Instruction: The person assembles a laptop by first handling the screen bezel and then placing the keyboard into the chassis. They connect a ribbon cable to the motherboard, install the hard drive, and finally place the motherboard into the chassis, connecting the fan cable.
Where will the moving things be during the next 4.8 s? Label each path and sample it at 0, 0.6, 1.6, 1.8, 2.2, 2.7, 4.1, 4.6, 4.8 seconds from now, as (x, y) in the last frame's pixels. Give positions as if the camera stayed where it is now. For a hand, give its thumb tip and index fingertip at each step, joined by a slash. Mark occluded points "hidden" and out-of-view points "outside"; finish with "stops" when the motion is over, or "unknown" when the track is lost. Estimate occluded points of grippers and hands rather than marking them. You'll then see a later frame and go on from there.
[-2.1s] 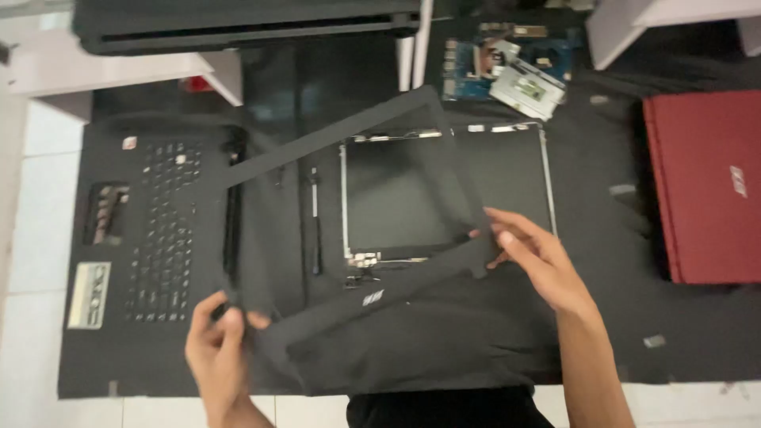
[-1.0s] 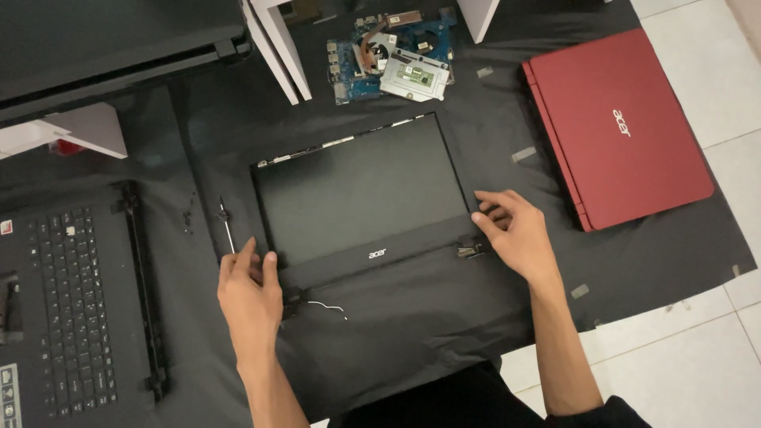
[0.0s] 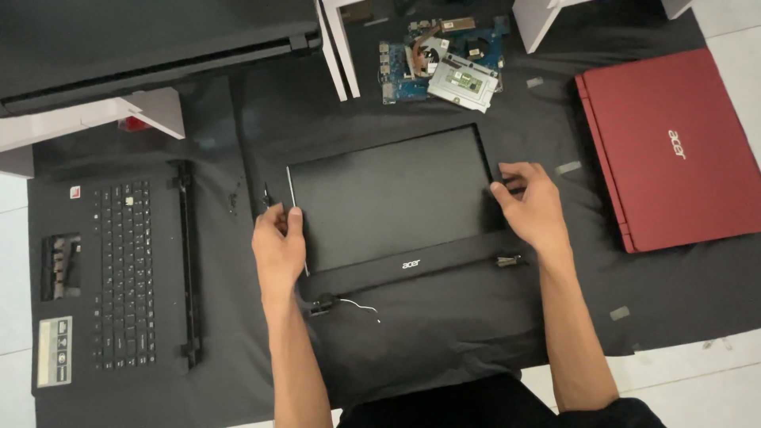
black Acer screen bezel: (395, 202) (389, 203) (395, 218) (393, 219) (401, 236) (401, 242) (402, 250) stops
laptop lid with LCD panel and hinges: (395, 202) (389, 203) (396, 218) (393, 220) (400, 238) (398, 244) (401, 252) stops
left hand: (295, 209)/(282, 205) (279, 220)/(272, 206) (281, 233)/(259, 207) (270, 229)/(263, 212) (242, 217)/(247, 197) (236, 224)/(252, 215) (240, 221)/(256, 217) (232, 225)/(251, 223) (239, 223)/(254, 222)
right hand: (496, 185)/(504, 166) (498, 175)/(504, 163) (506, 172)/(502, 164) (521, 155)/(512, 162) (556, 129)/(536, 135) (565, 145)/(544, 156) (540, 155)/(535, 146) (550, 159)/(542, 167) (550, 159)/(543, 165)

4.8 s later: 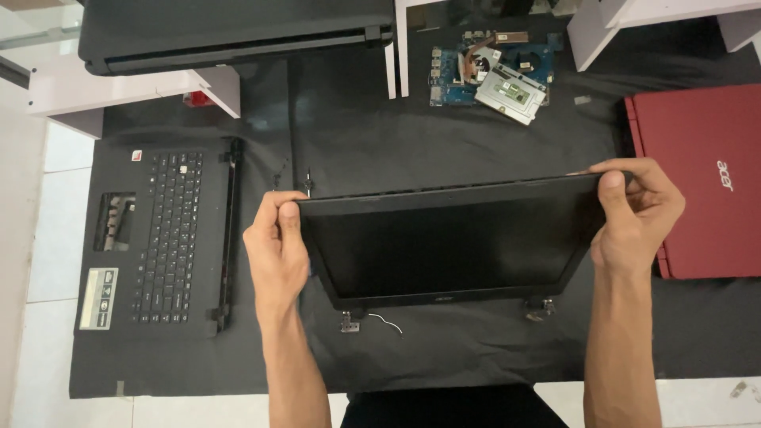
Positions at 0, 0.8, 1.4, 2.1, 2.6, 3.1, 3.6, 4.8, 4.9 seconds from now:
black Acer screen bezel: (448, 243) (455, 242) (462, 241) (467, 238) (464, 235) (460, 224) (440, 201) (429, 240) (429, 238)
laptop lid with LCD panel and hinges: (448, 243) (455, 242) (462, 241) (467, 238) (464, 235) (460, 224) (440, 201) (430, 238) (430, 236)
left hand: (293, 200)/(306, 201) (337, 196)/(337, 194) (410, 184)/(399, 188) (530, 175)/(508, 172) (606, 175)/(570, 168) (633, 161)/(611, 155) (618, 100)/(578, 104) (530, 290)/(512, 265) (507, 327)/(490, 279)
right hand: (608, 170)/(598, 176) (614, 171)/(603, 177) (617, 168)/(606, 169) (618, 164)/(609, 164) (613, 163)/(602, 165) (620, 173)/(595, 178) (565, 248)/(575, 269) (563, 287)/(546, 310) (565, 279)/(547, 302)

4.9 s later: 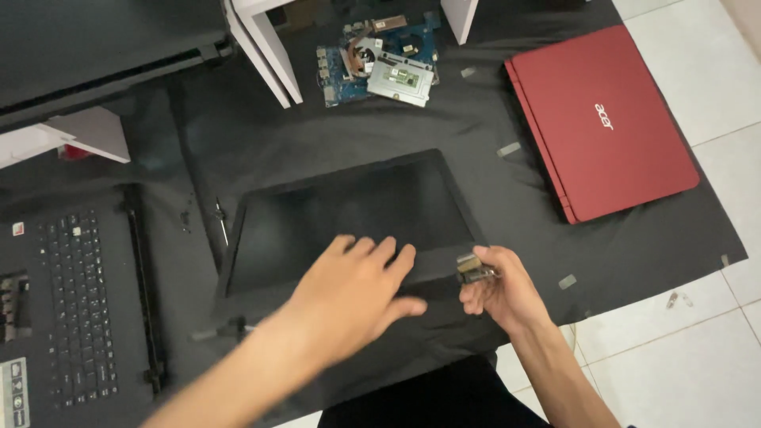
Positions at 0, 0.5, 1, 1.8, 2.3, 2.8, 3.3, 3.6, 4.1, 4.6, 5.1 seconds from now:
black Acer screen bezel: (351, 234) (329, 215) (329, 212) (337, 213) (346, 213) (343, 216) (338, 212) (328, 210) (331, 218) (330, 218) (321, 224)
laptop lid with LCD panel and hinges: (351, 232) (329, 212) (329, 210) (337, 211) (346, 210) (343, 213) (337, 210) (328, 207) (331, 215) (329, 216) (320, 221)
left hand: (421, 307)/(404, 263) (371, 251)/(383, 224) (376, 249)/(386, 224) (442, 246)/(445, 224) (370, 244)/(363, 227) (303, 242)/(299, 236) (311, 239)/(303, 228) (267, 260)/(231, 275) (235, 265)/(227, 241) (233, 265)/(231, 246) (234, 270)/(233, 253)
right hand: (484, 246)/(472, 272) (489, 248)/(511, 220) (446, 249)/(453, 228) (466, 244)/(471, 227) (484, 237)/(492, 224) (500, 229)/(509, 222) (330, 246)/(307, 217) (326, 237)/(306, 222) (325, 241)/(313, 229) (322, 245)/(310, 231) (252, 263)/(237, 252)

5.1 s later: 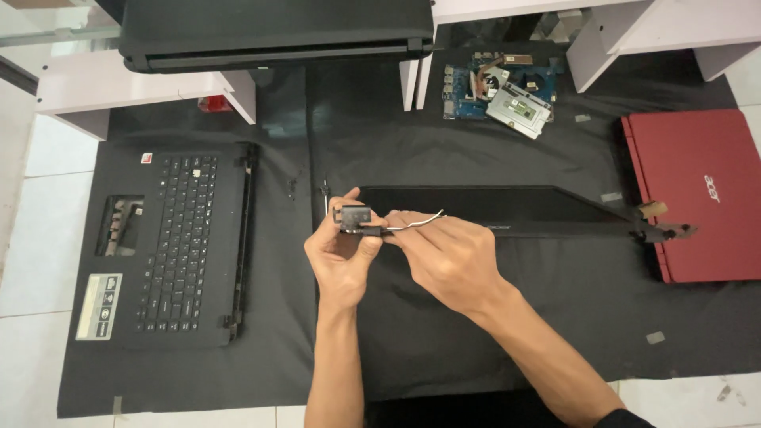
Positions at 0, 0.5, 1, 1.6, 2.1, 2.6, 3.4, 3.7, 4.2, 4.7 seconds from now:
black Acer screen bezel: (478, 210) (480, 210) (479, 210) (478, 233) (470, 239) (468, 247) (465, 249) (450, 242) (458, 208) (464, 204)
laptop lid with LCD panel and hinges: (478, 208) (480, 208) (479, 208) (478, 229) (470, 237) (469, 245) (466, 246) (450, 240) (458, 205) (464, 202)
left hand: (387, 235)/(381, 221) (388, 240)/(385, 227) (360, 234)/(356, 226) (339, 258)/(359, 268) (356, 276)/(364, 295) (359, 232)/(360, 247) (359, 175)/(360, 188) (350, 164)/(352, 179) (374, 167)/(356, 150) (398, 182)/(372, 147)
right hand: (399, 233)/(393, 220) (401, 238)/(395, 224) (399, 239)/(399, 227) (406, 289)/(395, 269) (411, 314)/(391, 289) (408, 322)/(389, 298) (406, 326)/(386, 306) (430, 332)/(414, 307) (535, 184)/(546, 156) (532, 189)/(547, 154)

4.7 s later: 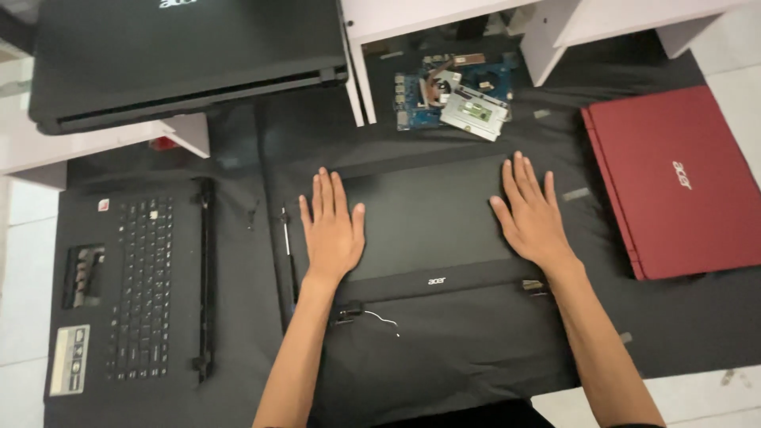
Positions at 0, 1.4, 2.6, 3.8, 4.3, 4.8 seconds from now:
black keyboard top case: (132, 287) (118, 292) (141, 294) (422, 247) (575, 244) (466, 253)
left hand: (359, 206)/(330, 174) (149, 394)/(119, 397) (139, 427)/(107, 423) (311, 287)/(299, 265) outside/(560, 272) (360, 290)/(365, 264)
right hand: (495, 199)/(507, 162) (191, 219)/(177, 195) (259, 202)/(243, 182) (538, 259)/(548, 219) (609, 378)/(617, 347) (647, 266)/(689, 205)

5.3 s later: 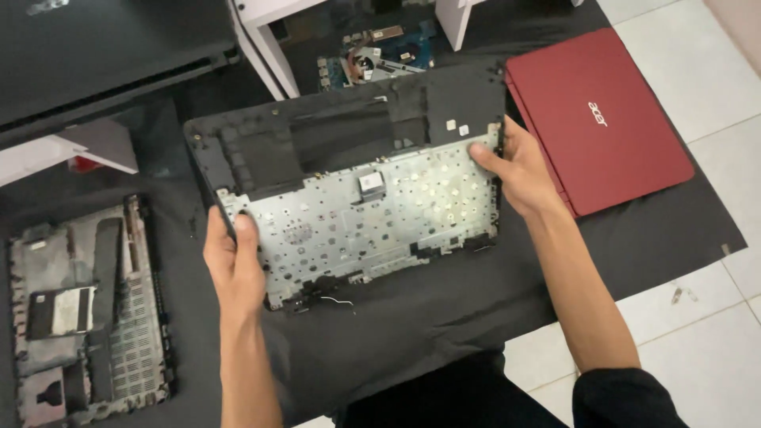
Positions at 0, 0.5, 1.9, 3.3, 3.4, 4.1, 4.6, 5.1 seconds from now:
black keyboard top case: (354, 184) (352, 178) (367, 189) (369, 215) stops
left hand: (244, 215)/(249, 198) (250, 209)/(257, 196) (273, 228)/(275, 223) (292, 320)/(289, 289) (291, 321)/(290, 289) (286, 298)/(287, 290) (280, 294)/(284, 290) (280, 296)/(276, 292)
right hand: (470, 148)/(470, 117) (456, 148)/(458, 125) (453, 152)/(452, 137) (312, 318)/(300, 291) (311, 316)/(302, 292) (308, 312)/(300, 289) (306, 311)/(298, 289) (299, 303)/(303, 292)

